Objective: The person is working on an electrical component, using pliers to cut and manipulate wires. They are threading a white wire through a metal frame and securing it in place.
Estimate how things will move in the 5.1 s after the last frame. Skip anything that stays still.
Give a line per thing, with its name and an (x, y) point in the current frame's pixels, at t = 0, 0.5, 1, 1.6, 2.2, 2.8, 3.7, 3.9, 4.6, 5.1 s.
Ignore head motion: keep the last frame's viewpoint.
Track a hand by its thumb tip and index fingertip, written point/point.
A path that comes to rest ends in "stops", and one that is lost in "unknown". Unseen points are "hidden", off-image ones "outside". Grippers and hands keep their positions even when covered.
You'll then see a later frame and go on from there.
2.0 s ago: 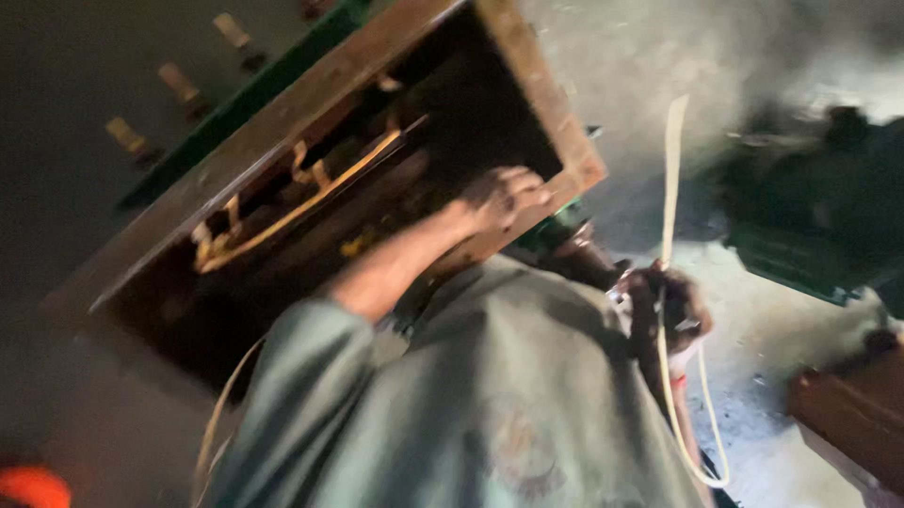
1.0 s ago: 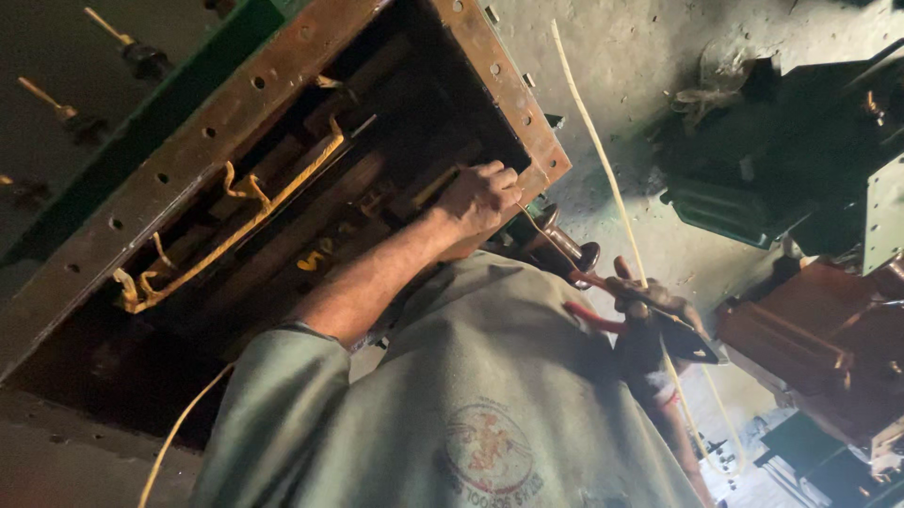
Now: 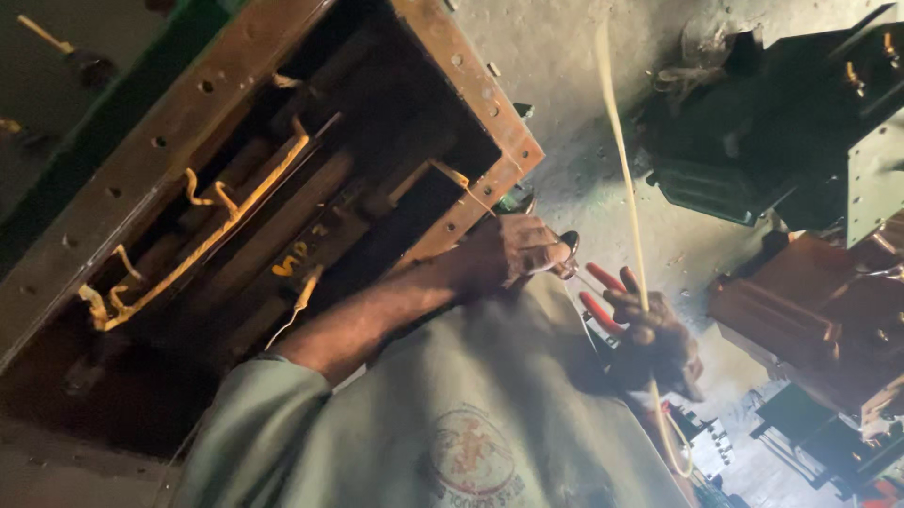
red-handled pliers: (621, 308) (737, 358) (659, 342) (640, 333) (668, 331) (644, 299) (698, 349) (677, 356) (665, 340) (615, 327)
long white wire sleeve: (646, 310) (720, 328) (652, 323) (628, 336) (642, 362) (621, 362) (664, 327) (638, 325) (637, 269) (629, 231)
thin copper lead wire: (544, 251) (510, 229) (542, 279) (535, 279) (536, 277) (533, 270) (662, 478) stops
left hand: (552, 266)/(566, 262) (540, 290)/(547, 219) (441, 181)/(456, 128) (468, 199)/(480, 179) (466, 182)/(471, 179) (469, 179)/(474, 174) (402, 159)/(440, 104) (602, 324)/(637, 282) (604, 264)/(596, 256) (607, 244)/(599, 230)
right hand: (627, 308)/(626, 293) (702, 340)/(694, 327) (653, 330)/(638, 321) (624, 322)/(620, 310) (667, 335)/(670, 321) (638, 334)/(648, 319) (669, 325)/(692, 308) (633, 327)/(658, 312) (623, 331)/(605, 287) (565, 344)/(567, 310)

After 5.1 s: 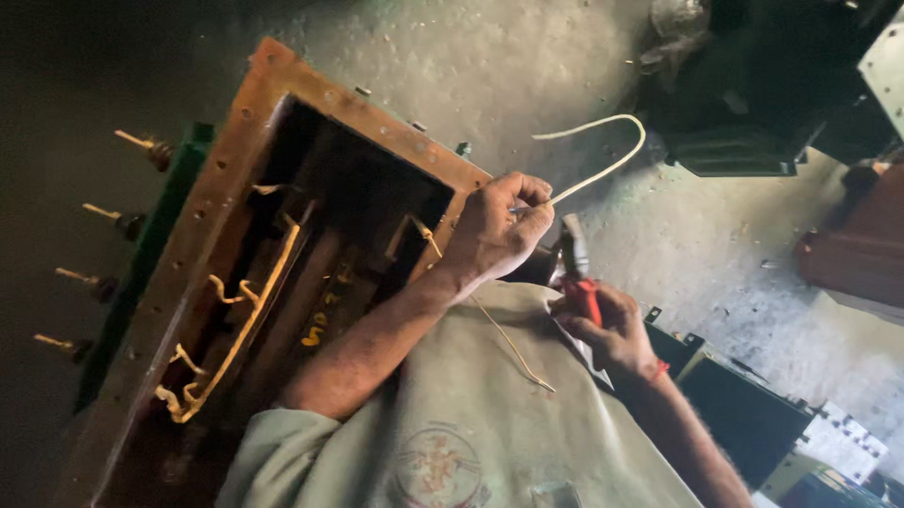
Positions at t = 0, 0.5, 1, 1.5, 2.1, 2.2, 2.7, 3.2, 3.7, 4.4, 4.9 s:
red-handled pliers: (581, 282) (570, 271) (553, 284) (569, 300) (557, 227) (516, 183) (348, 72) (339, 98) stops
long white wire sleeve: (565, 195) (542, 196) (569, 224) (627, 178) (370, 53) (106, 22) outside (77, 179) (250, 120) (470, 102) (486, 93)
short white wire sleeve: hidden hidden hidden (462, 334) (362, 275) (325, 293) (217, 425) (365, 272) (789, 313) (747, 366) (714, 415)
thin copper lead wire: (487, 317) (487, 317) (487, 317) (487, 317) (487, 317) (487, 317) (487, 317) (487, 317) (487, 317) (541, 297) (539, 286)
left hand: (547, 210)/(543, 202) (548, 244)/(550, 236) (522, 278)/(523, 235) (516, 292)/(575, 274) (409, 261)/(423, 229) (331, 320)/(315, 285) (182, 461)/(5, 479) (342, 301)/(205, 208) (454, 279)/(457, 239) (578, 319)/(577, 302) (602, 321)/(599, 309)
right hand: (563, 322)/(561, 292) (561, 314)/(558, 288) (554, 327)/(568, 299) (566, 330)/(560, 318) (551, 260)/(553, 221) (519, 216)/(527, 169) (387, 113)/(371, 46) (483, 267)/(455, 230) (702, 299)/(698, 288) (666, 336)/(666, 322) (622, 315)/(615, 310)

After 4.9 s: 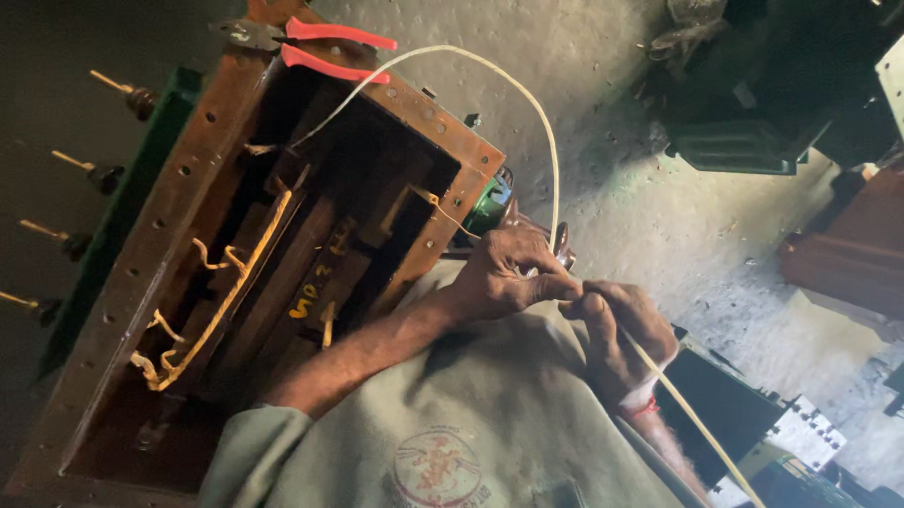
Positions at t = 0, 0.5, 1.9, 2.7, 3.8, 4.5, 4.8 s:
long white wire sleeve: (466, 54) (458, 56) (458, 53) (457, 49) (388, 61) (372, 90) (384, 128)
short white wire sleeve: (675, 395) (665, 385) (709, 344) (707, 330) (658, 301) (590, 264) (589, 269)
thin copper lead wire: (508, 257) (505, 245) (492, 227) (485, 218) (478, 220) (491, 221) (499, 227)
left hand: (573, 299)/(571, 287) (576, 287)/(569, 282) (574, 273)/(572, 269) (577, 270)/(579, 262) (503, 234)/(506, 219) (486, 217)/(491, 197) (483, 214)/(486, 191)
right hand: (593, 294)/(587, 289) (595, 301)/(596, 282) (638, 297)/(700, 270) (603, 276)/(662, 257) (558, 253)/(565, 248) (536, 250)/(535, 229) (539, 241)/(530, 230)

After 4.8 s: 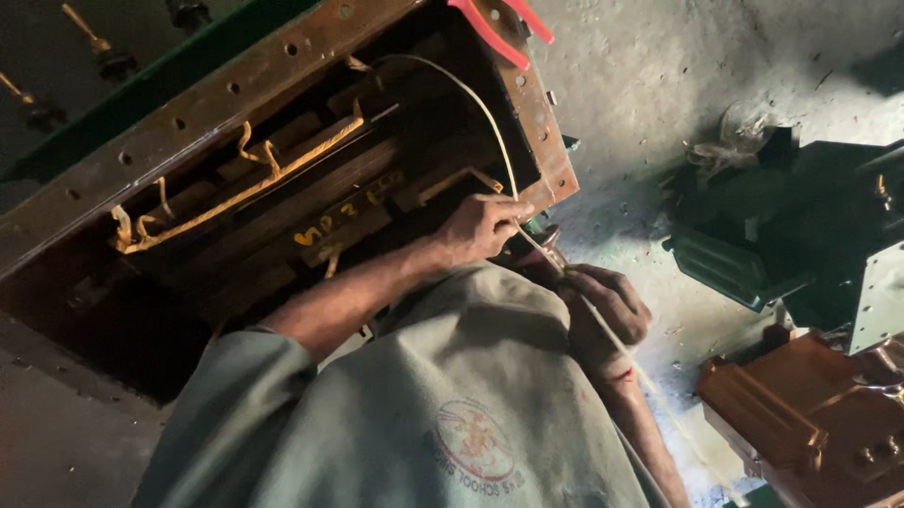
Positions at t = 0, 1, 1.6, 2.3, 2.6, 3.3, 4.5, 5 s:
long white wire sleeve: (466, 89) (451, 101) (471, 101) (467, 100) stops
short white wire sleeve: (614, 339) (580, 309) (553, 309) (556, 292) (550, 299) (549, 291) (554, 297) (555, 303)
thin copper lead wire: (544, 254) (540, 261) (528, 267) (530, 261) (526, 263) (528, 263) (536, 270) (535, 273)
left hand: (517, 222)/(532, 203) (488, 212)/(507, 171) (481, 196)/(500, 183) (477, 192)/(498, 180) stops
right hand: (576, 287)/(579, 277) (562, 316)/(583, 309) (564, 327)/(573, 320) (554, 315)/(587, 297) (547, 345)/(560, 320) (560, 320)/(566, 309) (550, 327)/(557, 313) (559, 322)/(567, 306)

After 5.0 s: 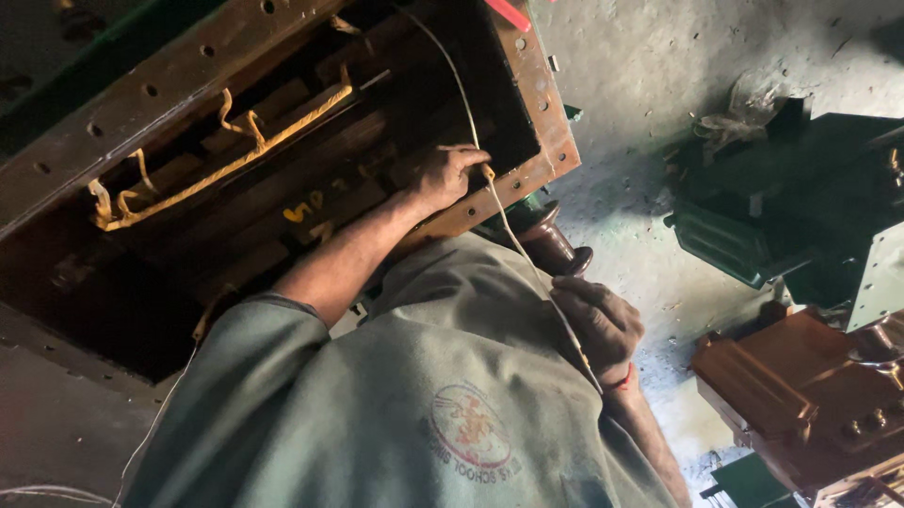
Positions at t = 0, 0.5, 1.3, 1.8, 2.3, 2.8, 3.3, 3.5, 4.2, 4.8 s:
long white wire sleeve: (455, 73) (454, 77) (399, 99) (492, 202) (696, 484) outside outside outside outside outside
short white wire sleeve: (545, 289) (540, 283) (520, 303) (537, 336) stops
thin copper lead wire: (525, 257) (521, 255) (493, 301) (482, 408) stops
thin copper lead wire: hidden hidden hidden (317, 309) (317, 309) (317, 309) (317, 309) (125, 249) (401, 465) outside
left hand: (465, 166)/(487, 156) (464, 172)/(487, 158) (413, 185)/(424, 177) (460, 392)/(475, 369) outside outside (248, 456)/(192, 448) (235, 433)/(160, 429) (369, 435)/(368, 425) (461, 378)/(468, 351)
right hand: (548, 308)/(557, 292) (543, 318)/(551, 291) (506, 289)/(504, 277) (564, 260)/(563, 232) outside/(622, 430) outside/(620, 497) (519, 503)/(511, 487) outside outside/(451, 494) outside/(449, 488)

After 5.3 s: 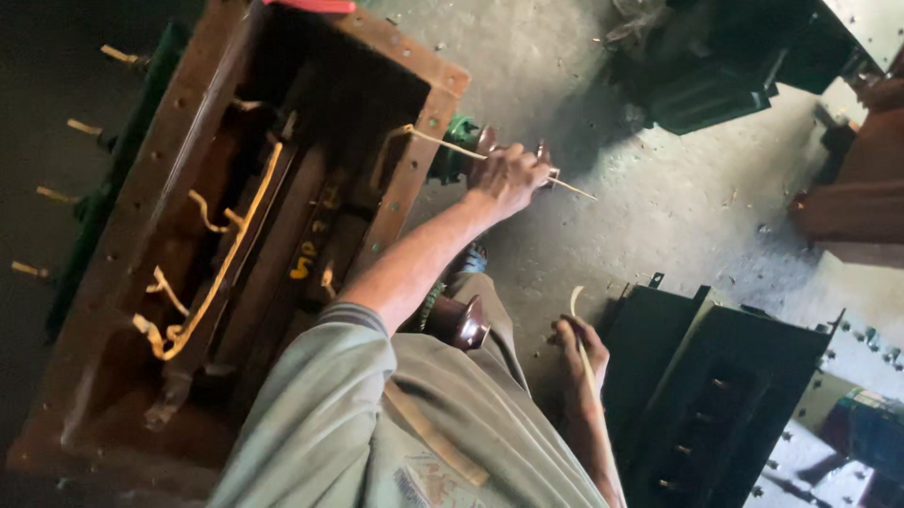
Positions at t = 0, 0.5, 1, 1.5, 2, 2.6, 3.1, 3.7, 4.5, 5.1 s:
red-handled pliers: (311, 6) (311, 6) (311, 6) (311, 6) (311, 6) (298, 9) (289, 120) (521, 330) (551, 226) (508, 275)
long white wire sleeve: (593, 395) (614, 283) (619, 274) (623, 301) (511, 329) (181, 172) (252, 139) (534, 194) (517, 219) (518, 209)
short white wire sleeve: (501, 161) (491, 164) (492, 165) (500, 178) (449, 182) (449, 182) (449, 182) (453, 225) (442, 208) (448, 200)
thin copper lead wire: (480, 155) (471, 158) (467, 159) (474, 167) (391, 158) (391, 158) (391, 158) (426, 213) (423, 206) (425, 196)
left hand: (535, 176)/(546, 170) (538, 181)/(534, 176) (526, 174)/(525, 176) (535, 199)/(533, 159) (490, 304)/(496, 281) (200, 226)/(241, 224) (245, 216)/(266, 215) (498, 234)/(502, 217) (506, 217)/(507, 216) (509, 210)/(514, 210)
right hand: (565, 321)/(564, 313) (585, 198)/(573, 201) (593, 191)/(583, 196) (599, 232)/(589, 228) (459, 274)/(455, 257) (318, 56)/(303, 8) (311, 156)/(316, 152) (491, 349)/(496, 348) (530, 220)/(527, 218) (485, 294)/(485, 294)

